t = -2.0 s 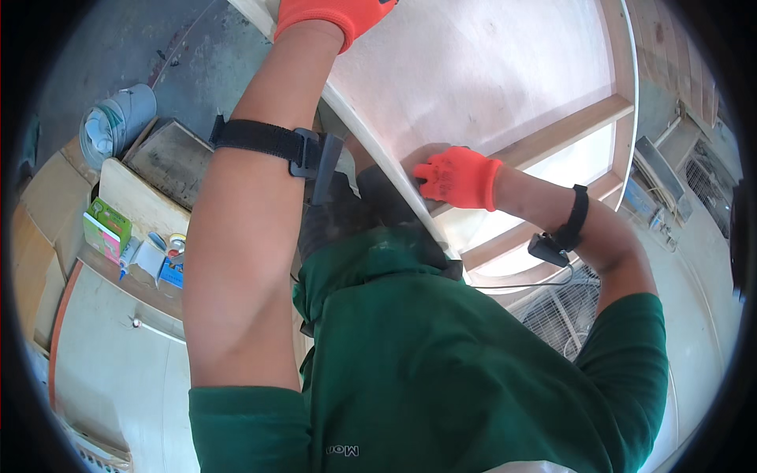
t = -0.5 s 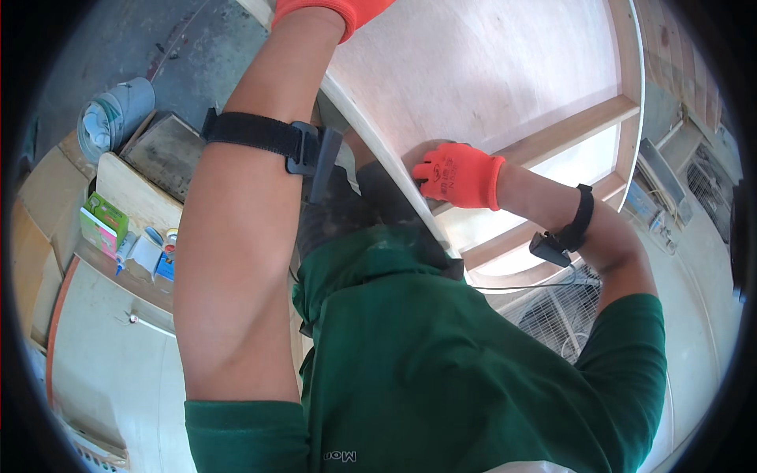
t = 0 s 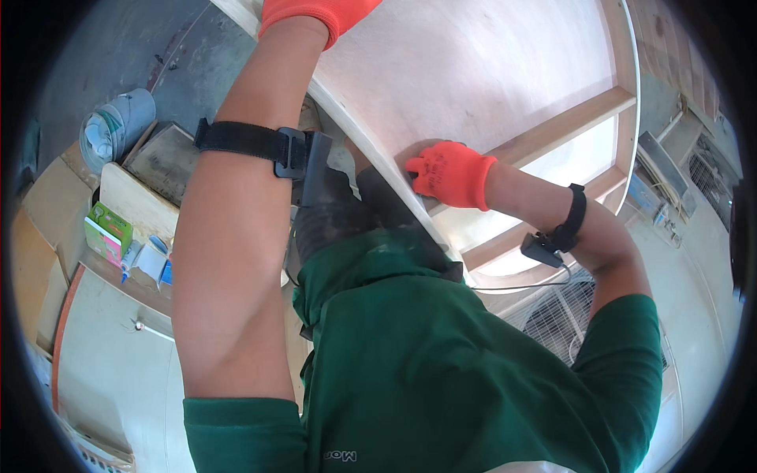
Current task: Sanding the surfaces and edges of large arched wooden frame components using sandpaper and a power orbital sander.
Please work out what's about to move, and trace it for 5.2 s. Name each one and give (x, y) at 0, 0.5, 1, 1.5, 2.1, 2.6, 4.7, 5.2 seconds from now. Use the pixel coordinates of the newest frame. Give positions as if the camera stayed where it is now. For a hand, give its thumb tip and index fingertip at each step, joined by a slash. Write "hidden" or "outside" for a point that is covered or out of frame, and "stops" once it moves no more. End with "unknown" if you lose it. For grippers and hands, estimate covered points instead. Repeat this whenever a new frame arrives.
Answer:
folded blue-grey sandpaper pad: hidden hidden hidden hidden hidden (419, 152) (525, 13) (544, 11)
right hand: (431, 185)/(427, 185) (442, 191)/(435, 192) (493, 160)/(496, 155) (610, 102)/(609, 99) (428, 191)/(426, 184) (426, 168)/(414, 151) (537, 6)/(538, 13) (541, 8)/(562, 17)

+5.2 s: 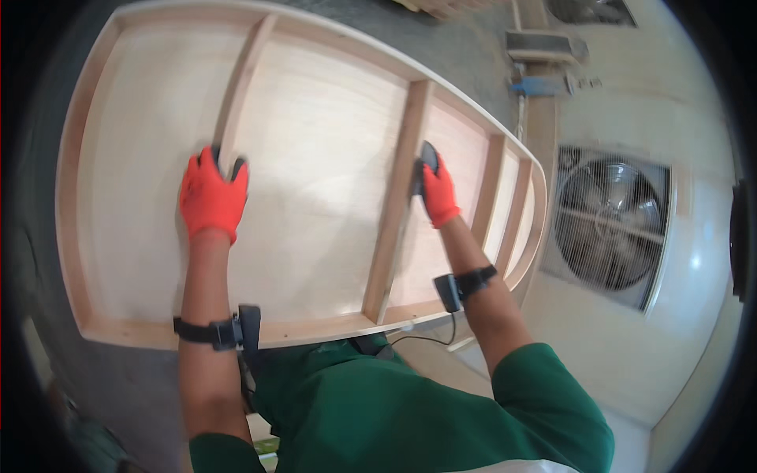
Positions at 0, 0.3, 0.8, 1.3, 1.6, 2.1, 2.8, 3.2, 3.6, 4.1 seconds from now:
folded blue-grey sandpaper pad: (426, 158) (440, 109) (417, 95) (426, 95) (426, 94) (420, 95) (423, 106) (429, 105) (426, 90) (413, 83)
left hand: (240, 160)/(213, 147) (244, 126)/(220, 119) (249, 129)/(229, 120) (255, 125)/(237, 116) (254, 124)/(236, 115) (255, 125)/(237, 110) (253, 129)/(236, 116) (255, 127)/(238, 114) (257, 128)/(239, 110) (254, 126)/(234, 108)
right hand: (426, 164)/(434, 145) (449, 115)/(438, 92) (432, 92)/(423, 89) (434, 92)/(429, 90) (432, 91)/(427, 88) (435, 92)/(425, 90) (435, 92)/(425, 91) (437, 94)/(432, 94) (437, 88)/(427, 81) (416, 98)/(426, 89)

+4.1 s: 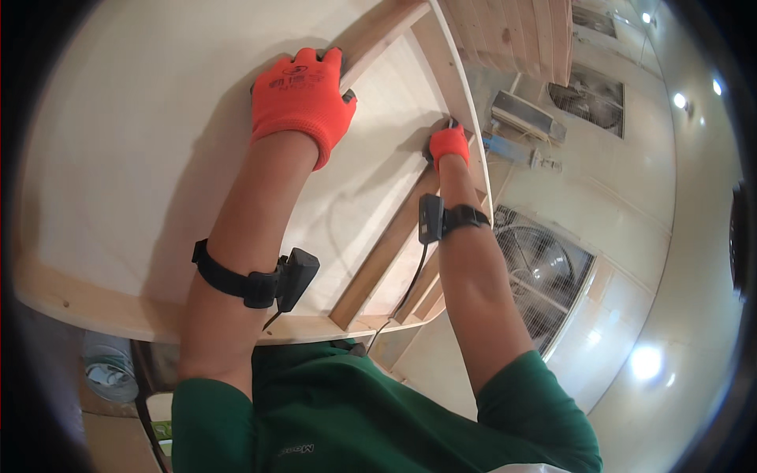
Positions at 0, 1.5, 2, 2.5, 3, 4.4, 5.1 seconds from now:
folded blue-grey sandpaper pad: (451, 124) (464, 137) (464, 130) (452, 133) (466, 141) (259, 339) (295, 315)
left hand: (351, 97)/(334, 61) (349, 105)/(333, 65) (355, 102)/(340, 61) (349, 99)/(334, 58) (347, 97)/(335, 57) (328, 62)/(307, 41) (204, 280)/(179, 230)
right hand: (448, 139)/(456, 134) (453, 142)/(452, 140) (451, 138)/(454, 134) (444, 143)/(445, 142) (473, 145)/(464, 133) (282, 360)/(270, 320) (312, 329)/(295, 303)

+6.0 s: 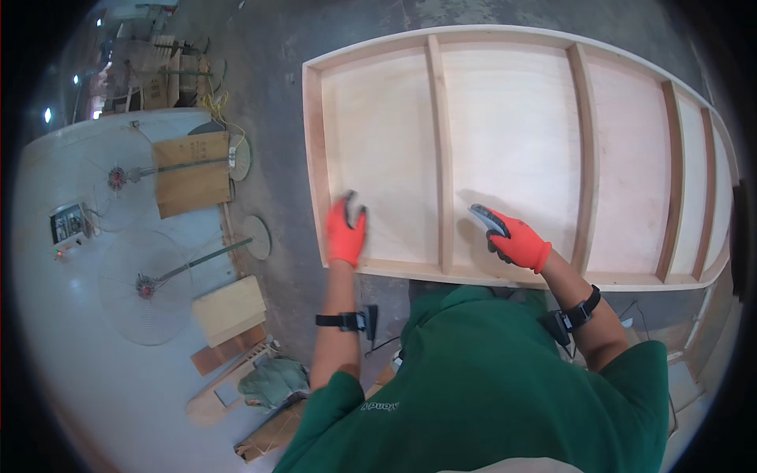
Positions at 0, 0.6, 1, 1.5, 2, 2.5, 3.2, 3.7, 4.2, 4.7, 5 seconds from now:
folded blue-grey sandpaper pad: (486, 220) (473, 214) (477, 211) (465, 209) (439, 249) (447, 239) (420, 192) (361, 141) (323, 98) (317, 90) (325, 89)
left hand: (365, 211)/(351, 194) (334, 159)/(327, 151) (337, 160)/(326, 145) (327, 159)/(319, 148) (337, 162)/(329, 146) (283, 216)/(285, 204) (294, 71)/(301, 64) (380, 39)/(395, 37) (442, 60)/(450, 50) stops
right hand: (495, 239)/(479, 210) (482, 230)/(472, 200) (483, 226)/(477, 195) (468, 225)/(471, 199) (441, 266)/(450, 241) (439, 249)/(458, 233) (411, 204)/(433, 192) (351, 153)/(365, 143) (322, 109)/(328, 100) (314, 103)/(324, 94) (319, 95)/(328, 90)

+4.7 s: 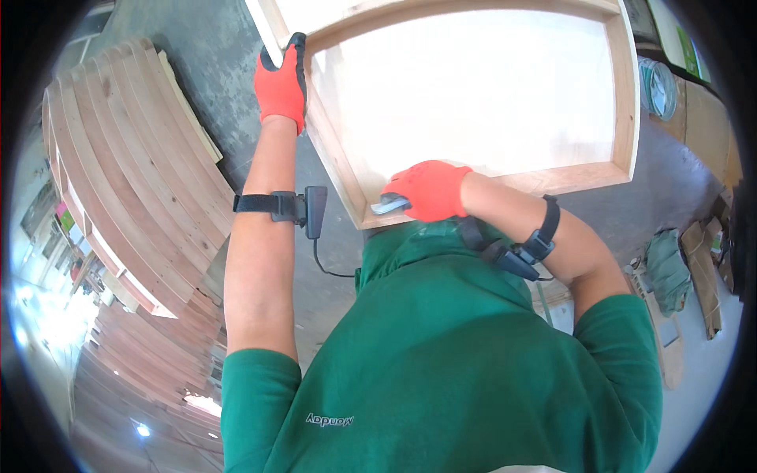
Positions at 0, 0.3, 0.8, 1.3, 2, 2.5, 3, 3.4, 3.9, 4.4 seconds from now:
folded blue-grey sandpaper pad: (389, 206) (388, 192) (383, 201) (381, 195) (382, 195) (381, 206) (377, 193) (374, 215) (374, 201) (411, 177)
left hand: (300, 38)/(284, 45) (304, 39)/(290, 40) (336, 81)/(319, 70) (343, 82)/(327, 75) (342, 83)/(318, 75) (346, 79)/(320, 74) (336, 76)/(313, 68) (338, 77)/(315, 66) (331, 72)/(315, 63) (323, 70)/(310, 59)
right hand: (410, 207)/(393, 195) (400, 198)/(387, 189) (376, 210)/(378, 206) (374, 210)/(375, 206) (377, 211)/(378, 208) (375, 213)/(377, 210) (374, 209)/(378, 203) (369, 221)/(373, 214) (368, 211)/(371, 206) (411, 196)/(406, 162)

